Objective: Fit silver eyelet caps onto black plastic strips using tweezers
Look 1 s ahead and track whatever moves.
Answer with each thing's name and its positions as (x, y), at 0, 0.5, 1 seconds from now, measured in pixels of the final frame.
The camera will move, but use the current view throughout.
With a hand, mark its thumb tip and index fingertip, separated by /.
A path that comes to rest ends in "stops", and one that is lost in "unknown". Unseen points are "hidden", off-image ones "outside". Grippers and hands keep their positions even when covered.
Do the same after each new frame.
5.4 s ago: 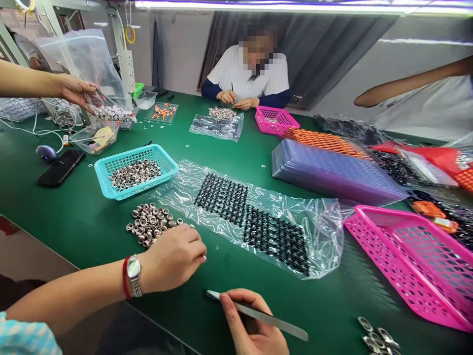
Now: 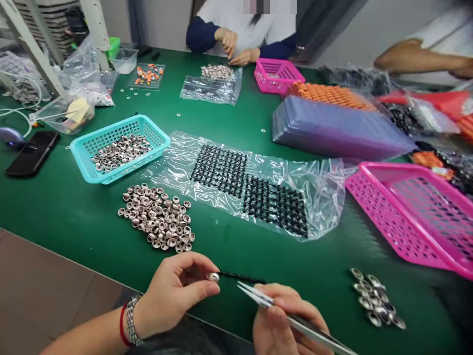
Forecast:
metal tweezers: (294, 319) (323, 306) outside
silver eyelet cap: (213, 277) (209, 262) (164, 257)
left hand: (230, 291)/(219, 277) (217, 271)/(205, 256) (163, 263)/(166, 256)
right hand: (271, 303)/(272, 307) (304, 296)/(287, 291) outside

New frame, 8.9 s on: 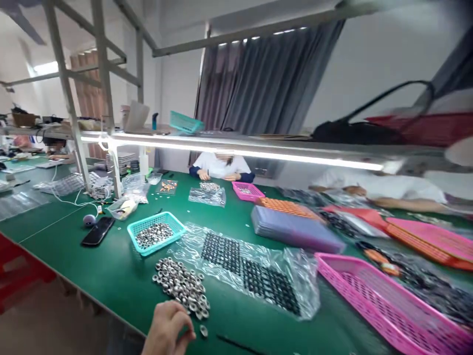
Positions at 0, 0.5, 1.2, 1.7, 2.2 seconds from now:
metal tweezers: hidden hidden (272, 322) (271, 329) (278, 332)
silver eyelet cap: (203, 330) (208, 329) (214, 328) (214, 331) (217, 335)
left hand: (202, 323)/(203, 333) (225, 314)/(227, 318) (210, 323)/(218, 323) (211, 325)/(216, 326) (216, 330)/(218, 334)

